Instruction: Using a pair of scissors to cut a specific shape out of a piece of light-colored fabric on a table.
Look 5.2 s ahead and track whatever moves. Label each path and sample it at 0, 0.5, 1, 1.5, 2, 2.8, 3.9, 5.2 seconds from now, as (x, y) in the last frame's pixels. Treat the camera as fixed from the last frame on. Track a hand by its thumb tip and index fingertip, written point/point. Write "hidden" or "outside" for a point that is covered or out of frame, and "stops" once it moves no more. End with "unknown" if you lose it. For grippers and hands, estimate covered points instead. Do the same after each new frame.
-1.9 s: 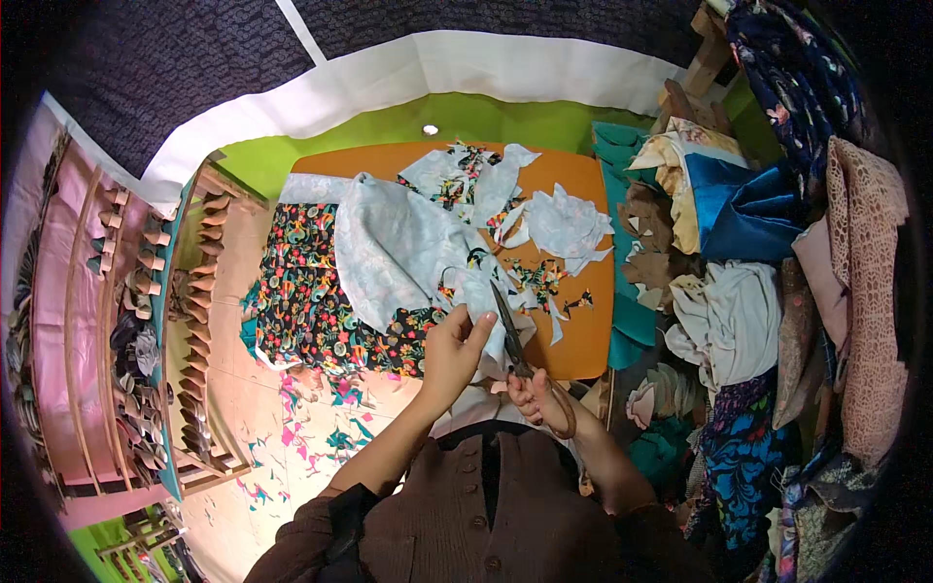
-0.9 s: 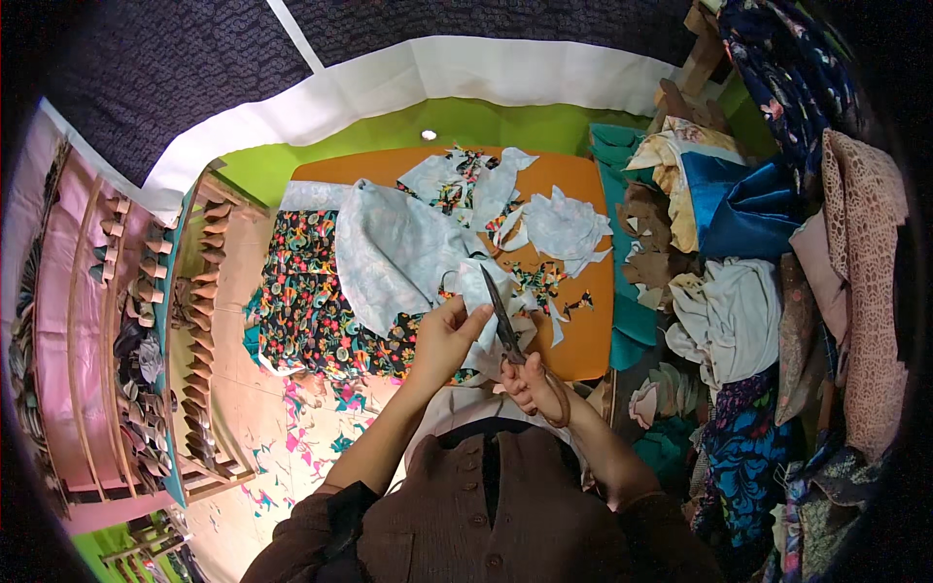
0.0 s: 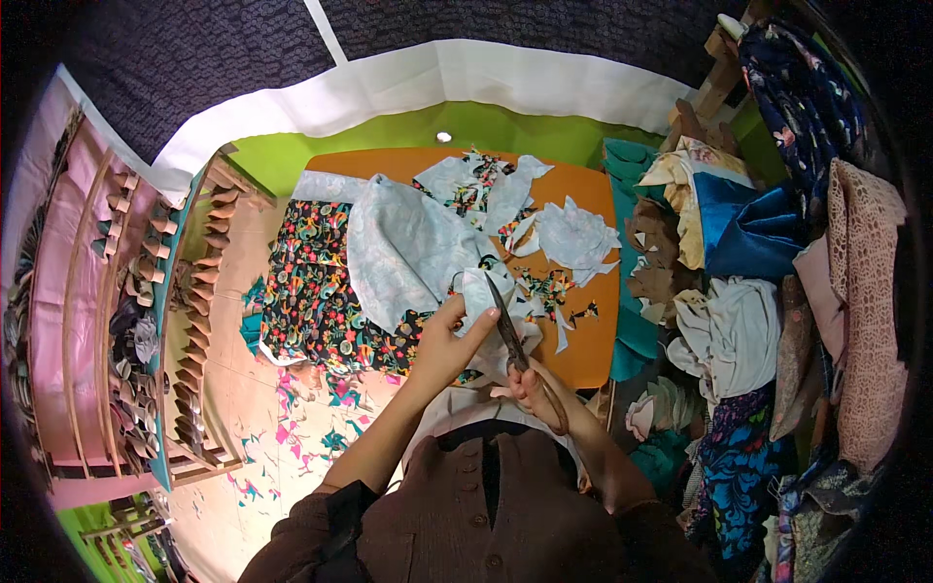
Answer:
large metal scissors with brown handles: (515, 348) (518, 351) (526, 356) (529, 343) (538, 350) (532, 347) (494, 341) (472, 303)
large fabric sheet with pale blue reverse and floral print: (411, 254) (410, 255) (411, 257) (411, 256) (417, 255) (415, 253) (392, 252) (355, 231)
left hand: (493, 310)/(479, 320) (496, 316)/(469, 334) (507, 330)/(475, 339) (507, 316)/(489, 322) (522, 310)/(506, 327) (519, 312)/(516, 314) (468, 299)/(452, 319) (445, 272)/(431, 268)
right hand: (530, 373)/(516, 379) (537, 378)/(518, 387) (550, 386)/(529, 391) (549, 377)/(529, 380) (558, 376)/(527, 380) (551, 361)/(520, 382) (512, 367)/(496, 382) (489, 329)/(471, 341)

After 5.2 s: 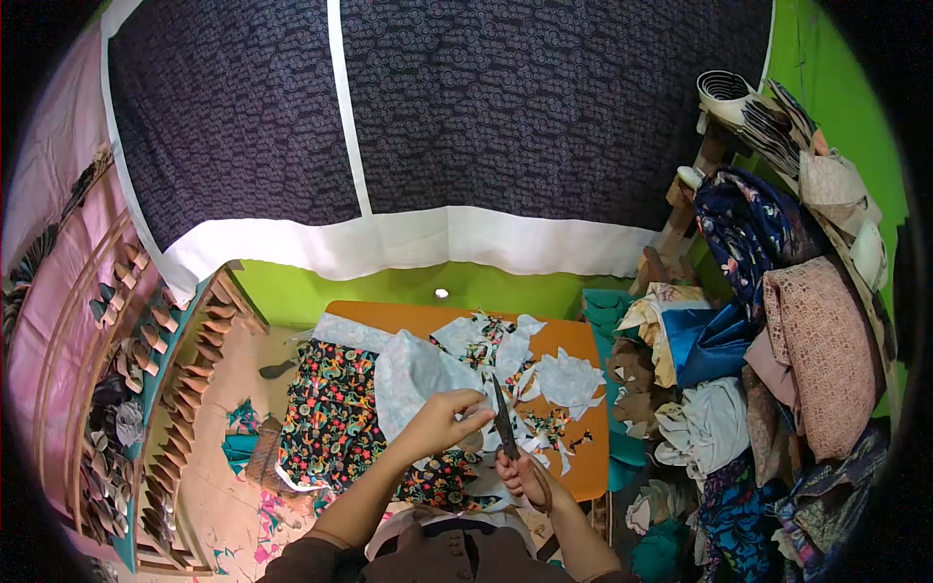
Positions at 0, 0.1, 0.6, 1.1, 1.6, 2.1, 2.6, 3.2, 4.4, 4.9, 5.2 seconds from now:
large metal scissors with brown handles: (507, 437) (509, 437) (498, 431) (491, 421) (497, 414) (506, 420) (509, 421) (505, 423) (501, 423) stops
small pale blue fabric cutout: (475, 427) (475, 428) (475, 412) (470, 401) (473, 398) (474, 414) (478, 418) (470, 424) stops
left hand: (493, 415)/(477, 412) (493, 414)/(479, 410) (482, 398)/(478, 397) (477, 387)/(475, 385) (479, 381)/(478, 383) (483, 389)/(482, 393) (495, 389)/(489, 398) (488, 391)/(479, 403) (486, 386)/(475, 401) (485, 390)/(477, 401) (478, 382)/(477, 396)
right hand: (527, 454)/(504, 468) (527, 452)/(504, 467) (505, 454)/(493, 458) (504, 441)/(486, 452) (512, 433)/(486, 445) (523, 435)/(506, 451) (525, 433)/(507, 451) (518, 442)/(505, 453) (519, 441)/(497, 452) (518, 437)/(494, 455) (516, 443)/(489, 456)

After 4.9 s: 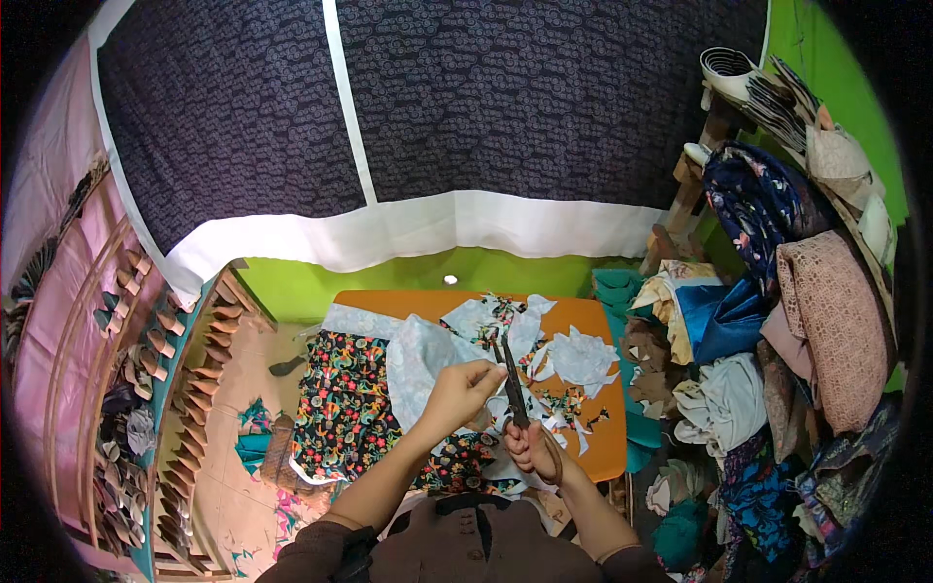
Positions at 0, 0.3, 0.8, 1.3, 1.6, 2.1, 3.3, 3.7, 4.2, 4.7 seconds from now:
large metal scissors with brown handles: (518, 407) (513, 407) (515, 412) (517, 417) (517, 420) (537, 414) (544, 427) stops
large fabric sheet with pale blue reverse and floral print: (420, 369) (419, 369) (422, 369) (424, 370) (425, 371) (439, 385) stops
small pale blue fabric cutout: (485, 408) (487, 401) (490, 410) (492, 413) (494, 415) (490, 419) (568, 402) (576, 360) stops
left hand: (503, 372)/(495, 384) (496, 364)/(495, 378) (499, 375)/(493, 394) (500, 384)/(494, 396) (502, 390)/(491, 402) (490, 383)/(491, 401) (545, 390)/(552, 397) (550, 369)/(537, 361) (524, 390)/(516, 374) (474, 455)/(473, 435)
right hand: (539, 419)/(515, 439) (537, 425)/(509, 441) (536, 426)/(508, 441) (536, 431)/(513, 447) (535, 436)/(517, 449) (526, 426)/(546, 435) (589, 384)/(582, 382) (600, 352)/(605, 342) (555, 383)/(557, 371) (525, 430)/(527, 414)

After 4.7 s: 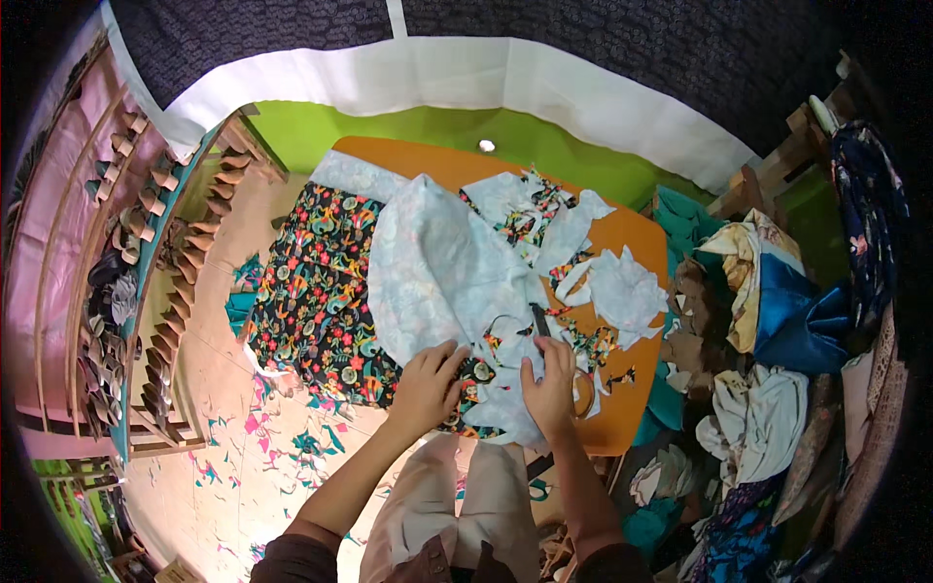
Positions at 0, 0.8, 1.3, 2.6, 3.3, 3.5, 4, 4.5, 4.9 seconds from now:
large metal scissors with brown handles: (554, 354) (554, 354) (554, 354) (554, 354) (554, 354) (556, 363) (561, 364) (580, 383) (511, 425)
large fabric sheet with pale blue reverse and floral print: (440, 274) (438, 301) (429, 301) (432, 313) stops
left hand: (458, 378)/(464, 353) (416, 467)/(425, 453) (407, 418)/(413, 407) (362, 410)/(371, 400) (364, 410)/(371, 398) (364, 411)/(367, 396) (341, 420)/(367, 403) (392, 426)/(396, 420) (386, 436)/(397, 436)
right hand: (532, 362)/(541, 341) (451, 443)/(441, 442) (420, 457)/(448, 401) (452, 461)/(466, 423) (561, 400)/(570, 382) (566, 398)/(578, 376) (567, 400)/(586, 371) (566, 414)/(592, 388) (502, 446)/(519, 419)

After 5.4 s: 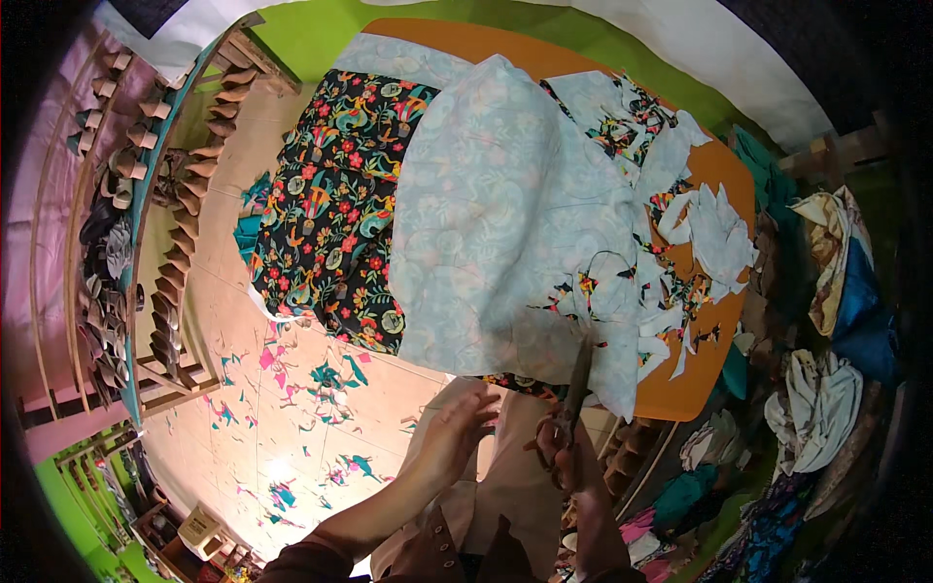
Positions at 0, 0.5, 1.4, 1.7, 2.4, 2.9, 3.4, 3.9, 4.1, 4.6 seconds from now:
large metal scissors with brown handles: (571, 408) (558, 411) (520, 443) (498, 437) (495, 410) stops
left hand: (471, 402)/(486, 397) (470, 386)/(485, 376) (459, 372)/(454, 370) (462, 380)/(453, 371) (473, 377)/(454, 360) (482, 381)/(460, 369) (478, 388)/(458, 375) (475, 387)/(454, 381) (476, 388)/(453, 387) (480, 393)/(460, 371)
right hand: (560, 456)/(546, 411) (552, 452)/(535, 426) (513, 481)/(509, 443) (487, 460)/(478, 435) (485, 449)/(479, 427) (494, 423)/(479, 420) (515, 449)/(476, 417) (519, 455)/(479, 424) (518, 456)/(476, 434) (526, 446)/(480, 425)

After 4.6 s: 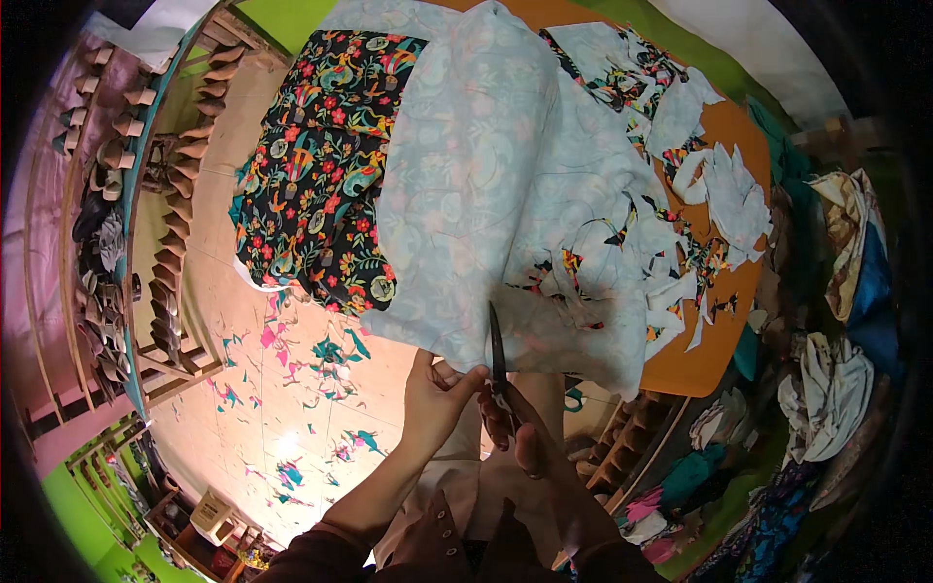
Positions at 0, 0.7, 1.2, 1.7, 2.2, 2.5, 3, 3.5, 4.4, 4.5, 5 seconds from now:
large metal scissors with brown handles: (500, 380) (495, 383) (505, 381) (522, 371) (546, 357) (547, 358) (531, 355) (538, 357) (563, 350) (558, 346) (556, 340)
left hand: (481, 368)/(459, 343) (472, 377)/(448, 341) (474, 383)/(452, 341) (484, 387)/(457, 342) (482, 384)/(453, 344) (479, 381)/(445, 338) (478, 391)/(448, 348) (437, 389)/(388, 391) (509, 351)/(509, 317) (511, 353)/(510, 318) (509, 340)/(510, 322)
right hand: (532, 428)/(482, 402) (555, 406)/(473, 395) (569, 403)/(490, 401) (591, 389)/(511, 391) (613, 363)/(533, 381) (611, 368)/(539, 380) (587, 361)/(528, 380) (586, 366)/(532, 382) (617, 338)/(561, 364) (615, 349)/(557, 362) (611, 352)/(559, 364)

